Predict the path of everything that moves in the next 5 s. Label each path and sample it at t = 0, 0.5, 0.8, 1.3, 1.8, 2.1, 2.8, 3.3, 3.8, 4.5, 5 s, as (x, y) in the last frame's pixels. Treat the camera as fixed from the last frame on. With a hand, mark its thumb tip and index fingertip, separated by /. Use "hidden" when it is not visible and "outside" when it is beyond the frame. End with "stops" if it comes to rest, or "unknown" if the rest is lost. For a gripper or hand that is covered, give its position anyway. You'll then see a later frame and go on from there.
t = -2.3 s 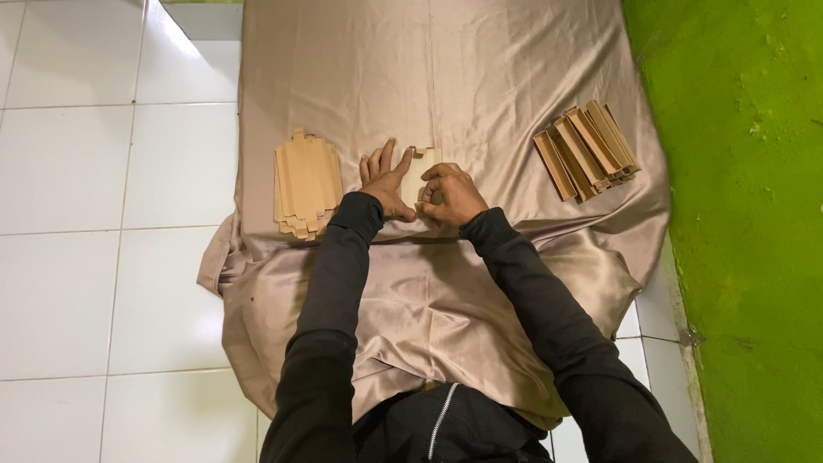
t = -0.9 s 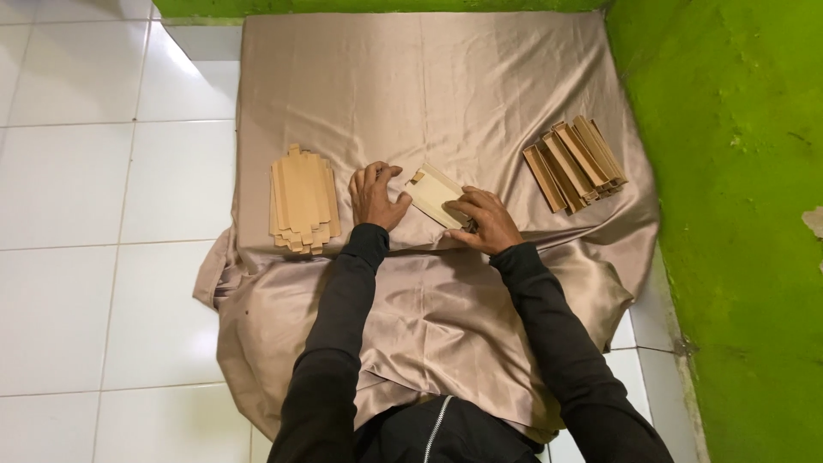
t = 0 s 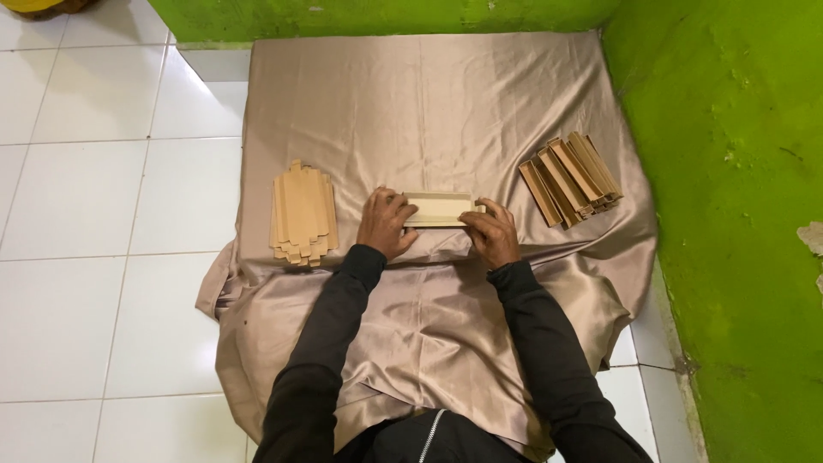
brown cardboard box blank: (437, 210) (429, 212) (428, 213) (431, 215) (430, 216) (429, 216) (426, 215) (423, 214) (424, 214) (426, 216) (416, 218)
left hand: (410, 229)/(415, 210) (392, 227)/(396, 225) (401, 221)/(394, 230) (406, 230)/(399, 229) (407, 237)/(401, 228) (405, 230)/(399, 231) (418, 228)/(420, 224) (408, 222)/(417, 222) (396, 221)/(401, 220) (393, 217)/(397, 212) (395, 216)/(401, 213)
right hand: (464, 225)/(460, 220) (464, 217)/(462, 209) (459, 218)/(456, 213) (456, 222)/(459, 220) (457, 221)/(462, 219) (456, 221)/(459, 220) (441, 232)/(440, 226) (439, 225)/(441, 223) (452, 226)/(451, 222) (453, 225)/(448, 189) (441, 224)/(435, 219)

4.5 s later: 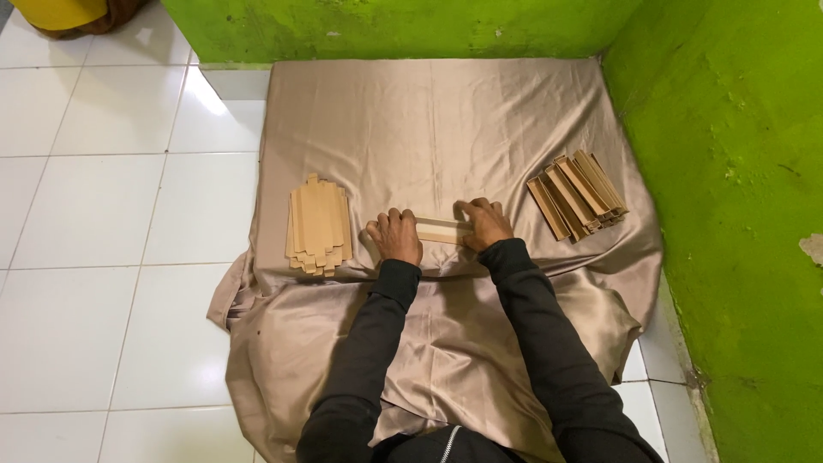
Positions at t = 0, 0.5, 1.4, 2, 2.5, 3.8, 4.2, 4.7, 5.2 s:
left hand: (405, 232)/(410, 227) (408, 231)/(414, 228) (421, 235)/(420, 232) (407, 232)/(412, 230) (406, 234)/(408, 240) (392, 244)/(400, 230) (406, 229)/(415, 228) (409, 250)/(409, 243) (421, 249)/(415, 251)
right hand: (465, 241)/(459, 206) (453, 239)/(446, 235) (445, 230)/(442, 223) (449, 242)/(451, 238) (453, 231)/(458, 237) (458, 248)/(456, 237) (447, 237)/(451, 234) (451, 263)/(455, 248) (442, 246)/(449, 233)

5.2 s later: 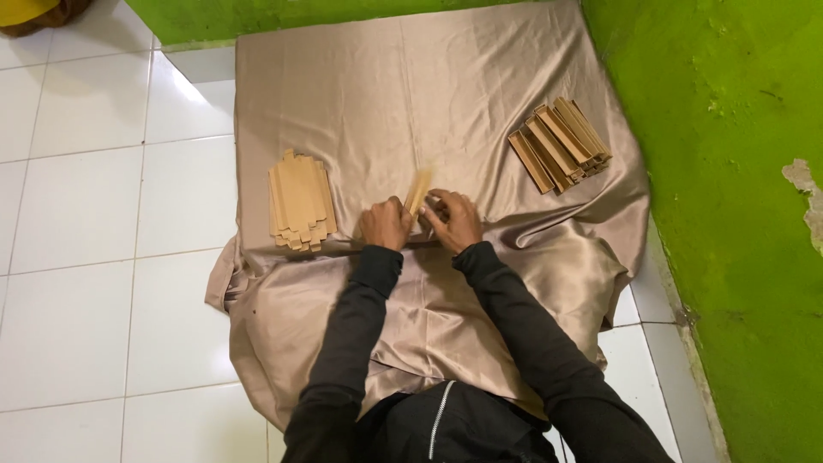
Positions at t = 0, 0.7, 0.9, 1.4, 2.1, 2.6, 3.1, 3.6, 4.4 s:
brown cardboard box blank: (417, 194) (411, 192) (436, 195) (434, 195) (413, 199) stops
left hand: (405, 213)/(399, 215) (420, 228)/(408, 191) (417, 224)/(415, 200) (429, 225)/(433, 208) (410, 243)/(404, 213) (409, 235)/(404, 215) (413, 220)/(411, 193) (417, 222)/(409, 171) (420, 224)/(404, 168)
right hand: (424, 207)/(431, 194) (428, 204)/(431, 206) (441, 192)/(436, 182) (445, 204)/(434, 201) (424, 227)/(425, 214) (429, 234)/(436, 215) (430, 229)/(422, 164) (427, 220)/(423, 172) (420, 175)/(418, 171)

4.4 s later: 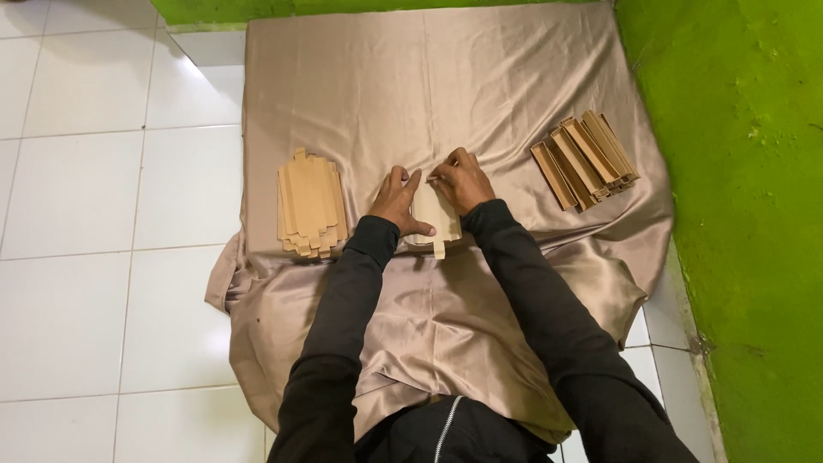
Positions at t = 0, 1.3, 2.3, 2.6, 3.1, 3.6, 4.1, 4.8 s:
brown cardboard box blank: (432, 210) (437, 186) (441, 199) (453, 190) (441, 202) (443, 199) (444, 198) (436, 202)
left hand: (433, 235)/(420, 174) (432, 220)/(424, 177) (414, 197)/(414, 193) (404, 214)/(412, 183) (410, 212)/(408, 213) stops
right hand: (436, 183)/(433, 178) (442, 209)/(442, 204) (459, 217)/(455, 213) (470, 205)/(469, 201) (460, 211)/(462, 207) (464, 206)/(479, 208) (471, 204)/(482, 206) (460, 211)/(461, 205)

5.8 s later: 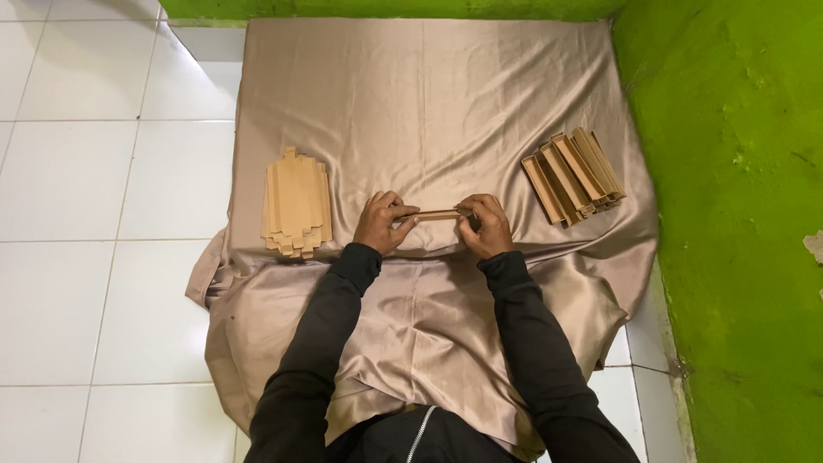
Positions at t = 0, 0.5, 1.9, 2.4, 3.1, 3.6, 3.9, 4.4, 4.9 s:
brown cardboard box blank: (436, 215) (431, 215) (411, 202) (419, 215) (425, 216) (427, 214) (423, 212) (424, 212) (407, 213)
left hand: (417, 219)/(419, 212) (417, 219)/(417, 211) (419, 206)/(388, 196) (411, 225)/(406, 206) (427, 222)/(423, 209) (424, 217)/(421, 217) (425, 217)/(421, 216) (422, 220)/(420, 215) (376, 225)/(382, 205)
right hand: (460, 216)/(458, 207) (460, 212)/(477, 196) (423, 251)/(429, 219) (451, 228)/(447, 216) (453, 221)/(452, 218) (460, 217)/(465, 217) (443, 212)/(444, 214) (437, 208)/(445, 192) (437, 216)/(437, 201)

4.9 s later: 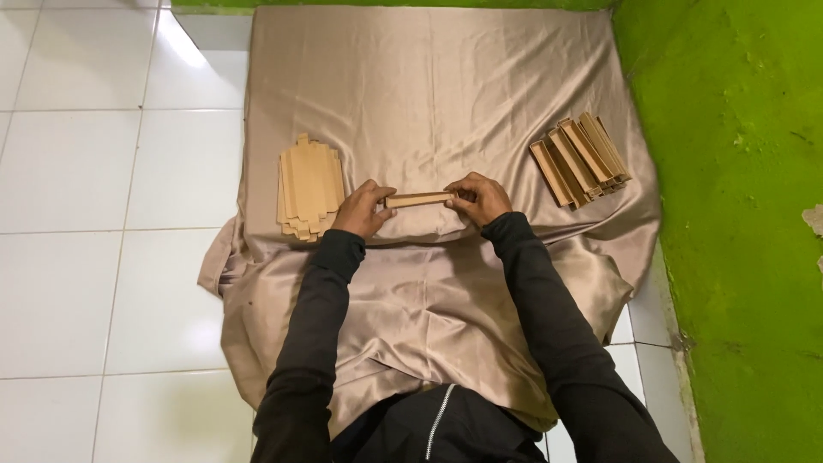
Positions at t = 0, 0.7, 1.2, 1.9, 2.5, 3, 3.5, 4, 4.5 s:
brown cardboard box blank: (419, 199) (442, 156) (680, 46) (618, 150) hidden hidden hidden hidden hidden
brown cardboard box blank: (310, 181) (310, 181) (310, 181) (310, 181) (307, 175) (281, 143) (325, 171) (441, 181) (436, 199)
left hand: (389, 211)/(394, 192) (405, 207)/(382, 159) (404, 211)/(392, 181) (402, 210)/(392, 182) (333, 191)/(317, 189) (257, 154)/(252, 152) (313, 173)/(311, 176) (436, 168)/(420, 155) (427, 207)/(431, 184)
right hand: (449, 202)/(448, 188) (473, 169)/(473, 157) (686, 90)/(688, 89) (610, 142)/(613, 140) (469, 233)/(471, 212) (481, 206)/(511, 179) (478, 212)/(497, 187) (480, 149)/(497, 123) (445, 191)/(445, 187)

